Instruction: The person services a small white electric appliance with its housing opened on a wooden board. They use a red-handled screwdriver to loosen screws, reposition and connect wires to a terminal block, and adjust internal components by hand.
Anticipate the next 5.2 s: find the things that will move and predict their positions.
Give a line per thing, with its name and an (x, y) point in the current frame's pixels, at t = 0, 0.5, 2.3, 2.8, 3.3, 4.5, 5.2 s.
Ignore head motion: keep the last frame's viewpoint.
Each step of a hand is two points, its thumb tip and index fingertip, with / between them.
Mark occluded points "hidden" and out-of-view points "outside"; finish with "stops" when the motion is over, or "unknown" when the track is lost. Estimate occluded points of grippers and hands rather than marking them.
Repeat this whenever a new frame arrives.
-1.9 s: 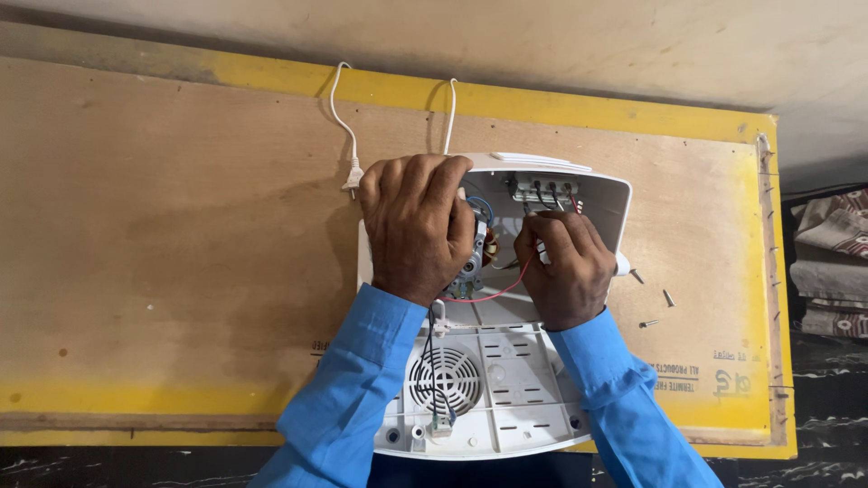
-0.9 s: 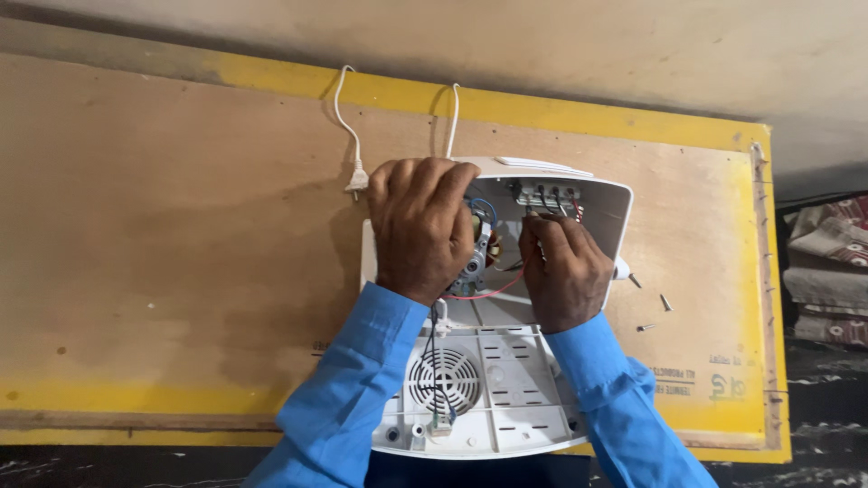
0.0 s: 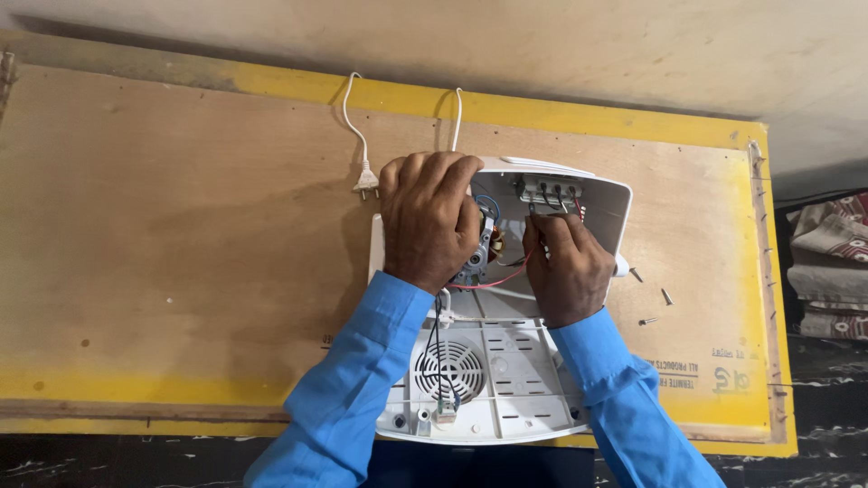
white vented base cover: (486, 380) (486, 380) (486, 380) (486, 380) (484, 353) (484, 330) (485, 330)
black wire with green-sleeved connector: (435, 339) (435, 339) (435, 339) (435, 339) (435, 339) (437, 315) (437, 327)
pinkish-red wire: (513, 275) (514, 270) (523, 256) stops
right hand: (530, 221)/(537, 223) (525, 218)/(534, 216) (533, 299)/(531, 286) (532, 299)/(531, 286) (525, 294)/(525, 278) (432, 302)/(435, 302) (436, 306)/(441, 306)

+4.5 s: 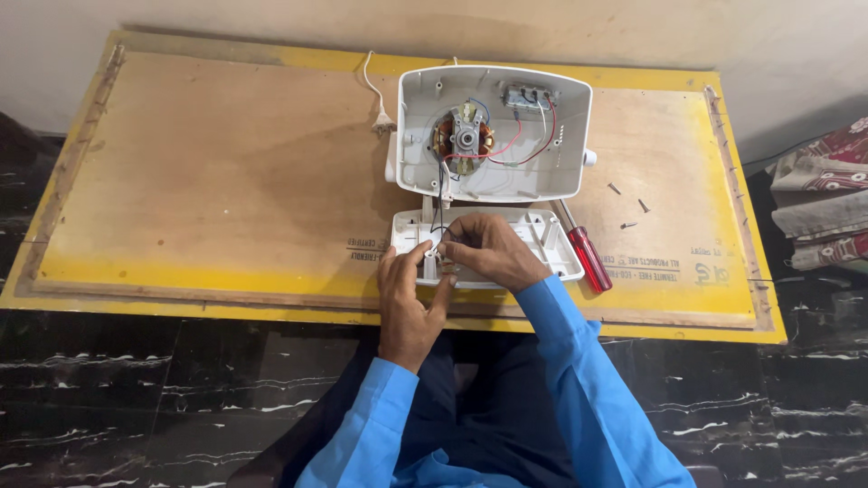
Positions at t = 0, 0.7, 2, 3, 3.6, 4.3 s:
white vented base cover: (486, 247) (487, 246) (487, 255) (483, 264) stops
black wire with green-sleeved connector: (441, 210) (442, 207) (436, 189) (437, 202) (435, 209) (431, 207)
left hand: (453, 278)/(428, 242) (469, 285)/(433, 239) (469, 303)/(441, 261) (468, 323)/(447, 286) (425, 272)/(419, 249) (438, 243)/(439, 236)
right hand: (442, 250)/(445, 254) (445, 250)/(450, 254) (449, 229)/(450, 209) (461, 240)/(447, 226) (518, 292)/(510, 277) (524, 324)/(515, 311)

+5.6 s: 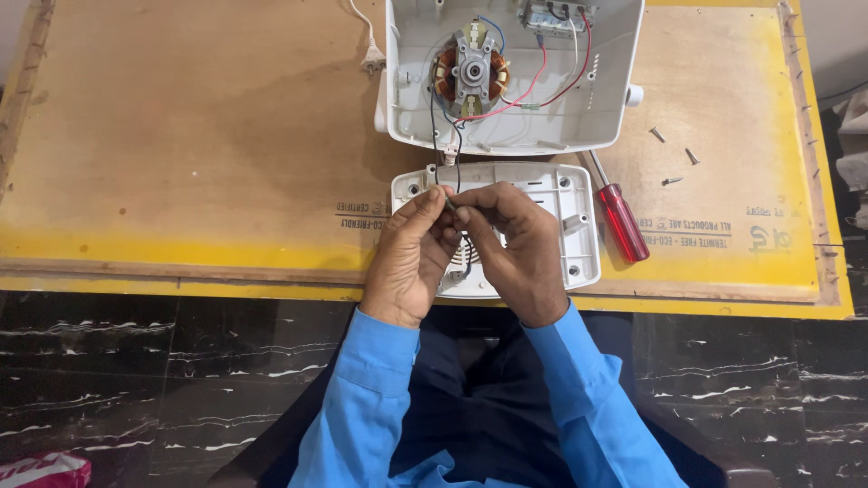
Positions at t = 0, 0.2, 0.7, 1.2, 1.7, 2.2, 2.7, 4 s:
white vented base cover: (494, 230) (494, 230) (494, 230) (495, 229) (496, 228) (500, 225) (509, 209) (515, 206)
red-handled screwdriver: (614, 206) (614, 206) (614, 206) (614, 206) (614, 206) (614, 206) (620, 196) (567, 277)
left hand: (434, 194)/(446, 193) (434, 197)/(444, 193) (392, 242)/(393, 235) (402, 262)/(390, 250) (405, 263)/(394, 254) (408, 262)/(403, 248) (406, 235)/(405, 208) (417, 229)/(416, 209)
right hand: (461, 213)/(456, 201) (471, 218)/(469, 209) (474, 301)/(467, 277) (462, 308)/(451, 271) (466, 309)/(456, 275) (556, 295)/(555, 280) (613, 236)/(637, 206) (624, 297)/(646, 269)

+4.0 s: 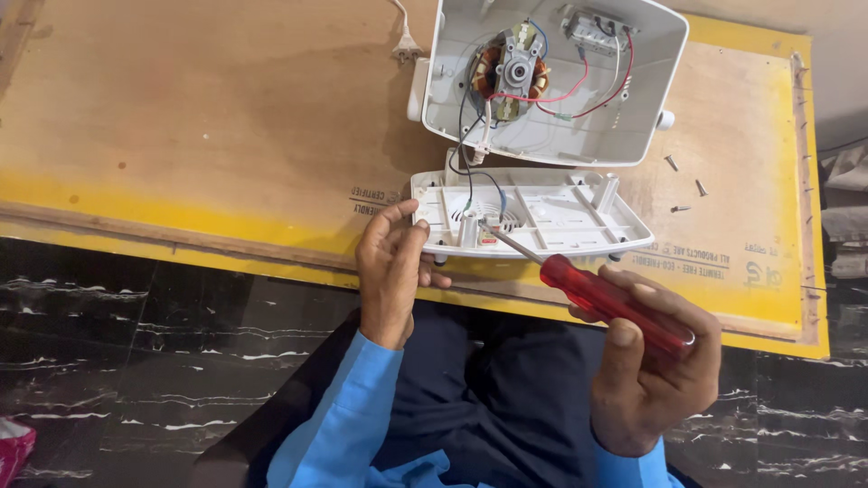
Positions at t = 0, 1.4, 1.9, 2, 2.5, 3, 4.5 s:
red-handled screwdriver: (586, 289) (592, 308) (584, 309) (582, 306) (592, 309) (589, 305) (576, 313)
left hand: (423, 225)/(422, 205) (418, 228)/(417, 207) (416, 228)/(415, 207) (415, 226)/(415, 207) (412, 220)/(414, 201) (414, 224)/(414, 204) (408, 228)/(404, 208)
right hand: (630, 315)/(652, 291) (623, 345)/(660, 320) (615, 343)/(654, 320) (615, 342)/(652, 321) (620, 341)/(658, 319) (616, 339)/(655, 315) (608, 345)/(636, 318)

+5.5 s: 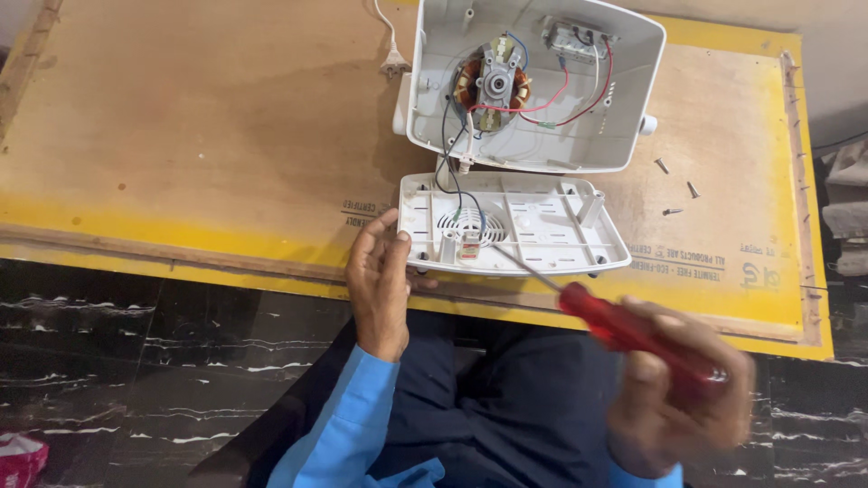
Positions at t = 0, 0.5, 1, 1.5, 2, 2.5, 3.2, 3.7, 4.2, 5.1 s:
red-handled screwdriver: (601, 317) (705, 303) (623, 273) (606, 260) stops
black wire with green-sleeved connector: (448, 160) (448, 160) (448, 160) (448, 160) (448, 160) (448, 160) (455, 142) (458, 137) (415, 118) (440, 131)
left hand: (401, 235)/(401, 213) (408, 241)/(397, 213) (414, 245)/(384, 211) (419, 234)/(394, 208) (424, 234)/(398, 207) (434, 235)/(407, 210) (474, 169)/(450, 169) (472, 168)/(450, 164) (407, 134)/(419, 147) (459, 147)/(450, 150)
right hand: (657, 349)/(677, 329) (728, 333)/(740, 334) (612, 293)/(633, 290) (647, 279)/(656, 268) (556, 192)/(562, 175) (484, 184)/(494, 182) (485, 183)/(490, 187) (488, 184)/(492, 185) (488, 183)/(496, 176) (486, 176)/(478, 162)

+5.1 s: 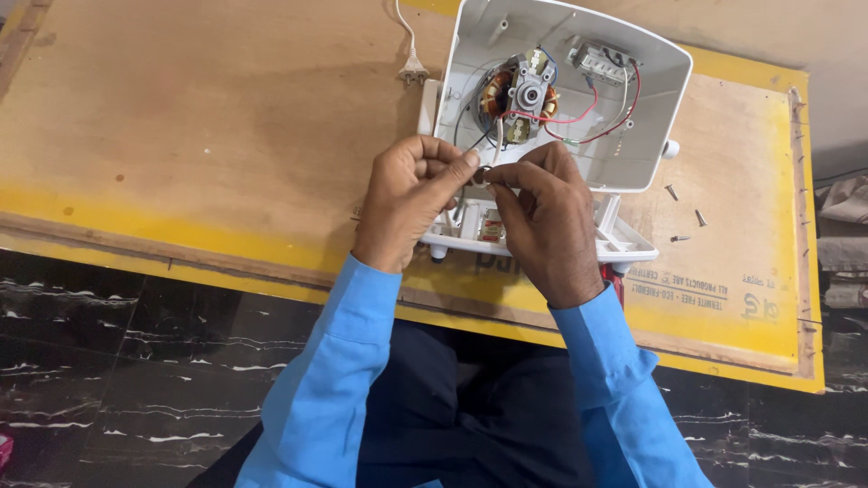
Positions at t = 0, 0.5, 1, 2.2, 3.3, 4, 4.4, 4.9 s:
white vented base cover: (532, 226) (532, 226) (532, 226) (526, 235) (514, 261) (530, 240) (534, 231) (535, 231)
black wire with green-sleeved connector: (457, 142) (456, 152) (454, 151) (507, 141) (516, 154) (502, 173) (493, 168) (490, 164)
left hand: (471, 158)/(461, 160) (468, 181)/(450, 163) (470, 179)/(454, 159) (473, 254)/(452, 227) (455, 319)/(452, 270) (475, 279)/(468, 226) (488, 263)/(472, 205) (489, 263)/(474, 204)
right hand: (496, 190)/(490, 176) (496, 190)/(488, 176) (497, 188)/(488, 174) (524, 173)/(514, 148) (519, 184)/(511, 179) (505, 217)/(498, 211) (501, 216)/(502, 210) (503, 212)/(509, 208)

